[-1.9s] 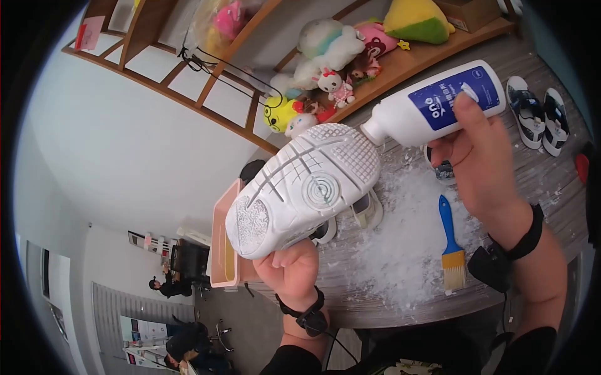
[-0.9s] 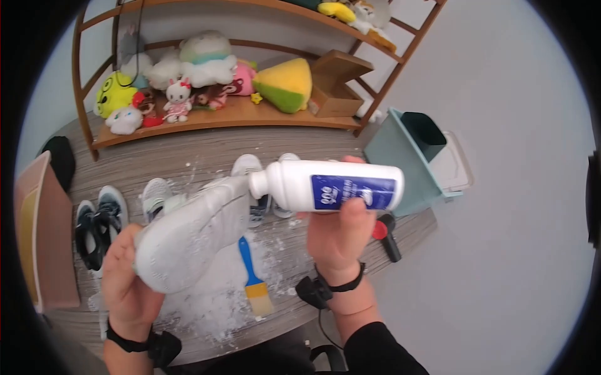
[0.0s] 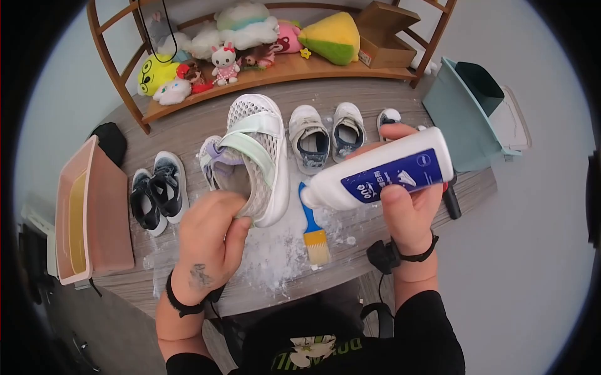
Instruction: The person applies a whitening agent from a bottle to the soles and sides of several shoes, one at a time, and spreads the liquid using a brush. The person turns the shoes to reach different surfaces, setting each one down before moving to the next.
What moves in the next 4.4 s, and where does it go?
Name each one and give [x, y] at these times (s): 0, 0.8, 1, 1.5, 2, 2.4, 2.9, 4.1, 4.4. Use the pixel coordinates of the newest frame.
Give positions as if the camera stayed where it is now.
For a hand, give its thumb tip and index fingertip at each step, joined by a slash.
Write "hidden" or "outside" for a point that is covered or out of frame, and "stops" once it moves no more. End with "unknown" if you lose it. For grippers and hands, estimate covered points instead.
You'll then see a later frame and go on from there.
white mesh shoe with mint straps: [254, 157] [259, 224] [258, 224] [254, 224] [252, 223] [256, 222] stops
white whitener bottle with blue label: [383, 172] [393, 195] [398, 189] [390, 188] stops
blue-handled paintbrush: [313, 228] [313, 228] [313, 228] [313, 228] [324, 199] [313, 167] [304, 186] [326, 192] [323, 189]
left hand: [247, 221]/[245, 208] [252, 268]/[254, 257] [250, 269]/[251, 258] [239, 269]/[241, 257] [237, 267]/[238, 256] stops
right hand: [371, 191]/[380, 130] [392, 186]/[395, 181] [396, 176]/[401, 169] [313, 217]/[323, 206] [317, 197]/[321, 189] [328, 163]/[329, 155] [309, 195]/[303, 187] [326, 192]/[323, 188] [328, 182]/[323, 183]

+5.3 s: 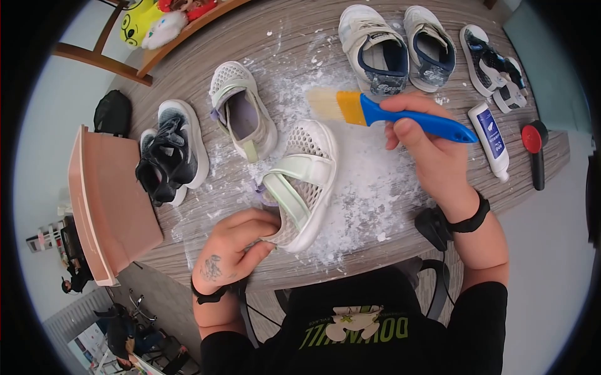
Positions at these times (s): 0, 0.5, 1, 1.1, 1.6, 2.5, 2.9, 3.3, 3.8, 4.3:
white mesh shoe with mint straps: [300, 184] [301, 185] [301, 184] [300, 184] [302, 185] [302, 184] [303, 186] [257, 172] [96, 35] [66, 76]
blue-handled paintbrush: [383, 113] [401, 175] [393, 197] [405, 172] [405, 174] [379, 216] [381, 225] [410, 322] hidden [265, 360]
left hand: [272, 247]/[274, 234] [271, 247]/[274, 234] [271, 247]/[274, 234] [270, 246]/[273, 233] [271, 247]/[275, 235] [274, 243]/[278, 232] [277, 243]/[280, 233] [269, 258]/[260, 250] [148, 144]/[142, 124] [62, 173]/[80, 123]
right hand: [395, 123]/[383, 105] [411, 170]/[403, 170] [402, 189]/[397, 191] [417, 167]/[408, 171] [417, 170]/[410, 173] [383, 211]/[380, 215] [390, 215]/[385, 217] [475, 350]/[451, 297] unknown

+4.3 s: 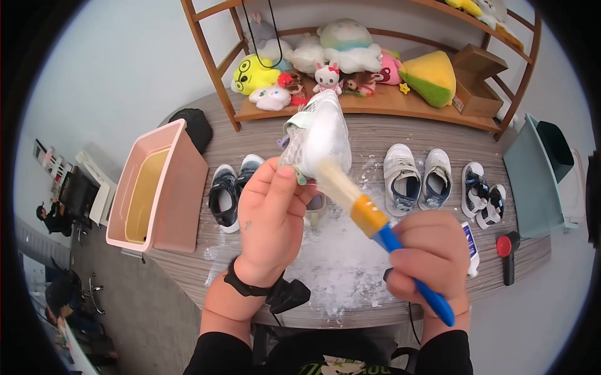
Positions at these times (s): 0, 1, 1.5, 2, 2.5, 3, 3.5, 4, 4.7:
white mesh shoe with mint straps: [317, 136] [285, 141] [279, 139] [283, 142] [259, 131] [260, 133] [285, 157] [338, 164] [359, 194]
blue-handled paintbrush: [385, 236] [399, 214] [413, 211] [389, 221] [412, 186] [427, 146] [442, 134] [452, 141] [469, 171]
left hand: [284, 167]/[304, 157] [232, 175]/[243, 150] [232, 178]/[244, 155] [235, 179]/[251, 152] [210, 171]/[228, 147] [215, 172]/[231, 145] [225, 177]/[259, 154] [332, 230]/[333, 218] [353, 235]/[358, 231]
right hand: [376, 273]/[390, 255] [395, 233]/[404, 221] [396, 246]/[411, 229] [383, 254]/[395, 232] [407, 204]/[416, 188] [445, 149]/[435, 137] [472, 143]/[453, 126] [462, 158]/[457, 135] [484, 178]/[482, 160]

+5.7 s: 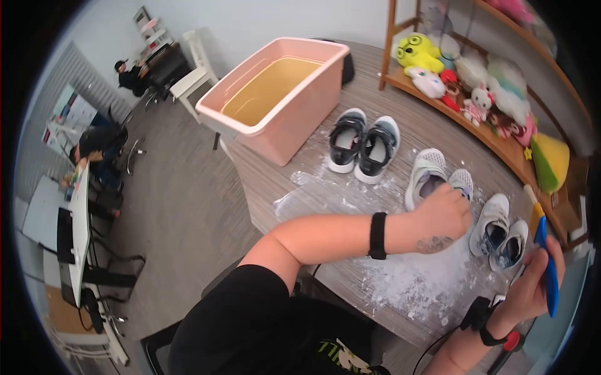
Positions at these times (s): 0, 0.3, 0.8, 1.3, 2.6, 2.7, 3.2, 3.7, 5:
white whitener bottle with blue label: [539, 311] [539, 311] [539, 311] [539, 311] [539, 311] [539, 311] [485, 323] [489, 320] [458, 275]
blue-handled paintbrush: [543, 244] [434, 321] [502, 306] [548, 308] [402, 333] [409, 332] outside stops
white sneaker with navy heel: [490, 225] [490, 225] [490, 225] [496, 220] [424, 289] [422, 289] [401, 284] [386, 272] [390, 267]
left hand: [457, 230]/[456, 225] [434, 276]/[436, 270] [414, 291]/[419, 287] [491, 251]/[490, 246] [372, 314]/[377, 311] [373, 315]/[378, 311] [357, 304]/[368, 297] [341, 292]/[352, 284] [341, 292]/[351, 283]
right hand: [542, 252]/[549, 240] [521, 251]/[532, 233] [520, 293]/[517, 284] [537, 315]/[531, 305] [458, 321]/[460, 306] [455, 323]/[456, 307] [482, 332]/[495, 324] [484, 320]/[504, 315] [455, 256]/[457, 251]

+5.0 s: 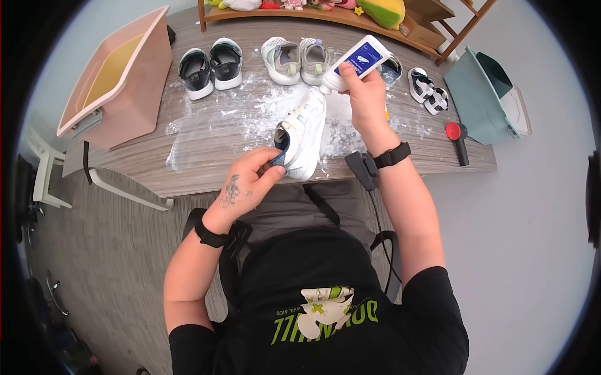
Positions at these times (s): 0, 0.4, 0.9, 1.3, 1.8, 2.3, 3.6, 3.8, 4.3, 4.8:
white whitener bottle with blue label: [357, 63] [364, 87] [360, 121] [362, 126] [364, 138] [362, 143] [333, 161] [335, 153] [337, 141] [346, 131]
white sneaker with navy heel: [301, 134] [301, 133] [300, 136] [300, 135] [300, 139] [298, 140] [263, 119] [259, 119] [251, 118] [250, 116]
left hand: [282, 170]/[282, 158] [280, 166]/[282, 159] [281, 163]/[284, 157] [281, 163]/[283, 155] [281, 162]/[283, 156] [281, 161]/[283, 155] [227, 122]/[240, 124] [219, 122]/[233, 120] [201, 121]/[219, 119] [198, 121]/[213, 117]
right hand: [343, 64]/[342, 66] [348, 87]/[351, 82] [339, 121]/[346, 111] [342, 128]/[346, 121] [338, 142]/[339, 137] [335, 150]/[336, 144] [305, 164]/[327, 136] [308, 155]/[328, 130] [316, 142]/[330, 121] [328, 130]/[333, 120]

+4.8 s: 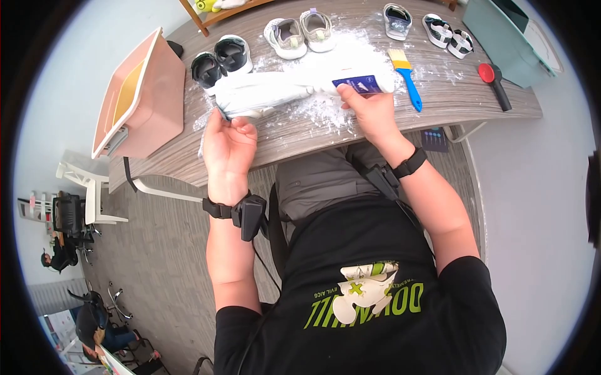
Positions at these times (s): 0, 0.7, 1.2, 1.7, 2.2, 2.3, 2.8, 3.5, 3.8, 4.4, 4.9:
white whitener bottle with blue label: [357, 84] [383, 33] [329, 29] [370, 23] [443, 73] [444, 72] [449, 67] [449, 67] [449, 67] [449, 67] hidden
blue-handled paintbrush: [407, 78] [407, 78] [407, 78] [407, 78] [407, 78] [407, 78] [407, 78] [379, 13] outside [403, 14] [402, 26]
white sneaker with navy heel: [261, 94] [294, 111] [317, 107] [298, 118] [295, 110] [294, 108] [284, 102] [299, 95] [336, 73] [333, 73] [333, 80]
left hand: [213, 111]/[225, 104] [284, 162]/[286, 150] [292, 168]/[302, 154] [286, 157]/[290, 145] [291, 141]/[291, 129] [291, 140]/[291, 128] [273, 134]/[271, 124] [284, 128]/[281, 117] [312, 102]/[312, 93] [308, 93]/[307, 85] [306, 96]/[308, 87]
right hand: [339, 87]/[343, 77] [360, 37]/[357, 41] [314, 46]/[326, 40] [356, 34]/[363, 31] [439, 65]/[442, 72] [440, 66]/[444, 73] [411, 77]/[422, 67] [394, 39]/[384, 29] [406, 11]/outside [411, 18]/[407, 15] [423, 18]/[412, 20]

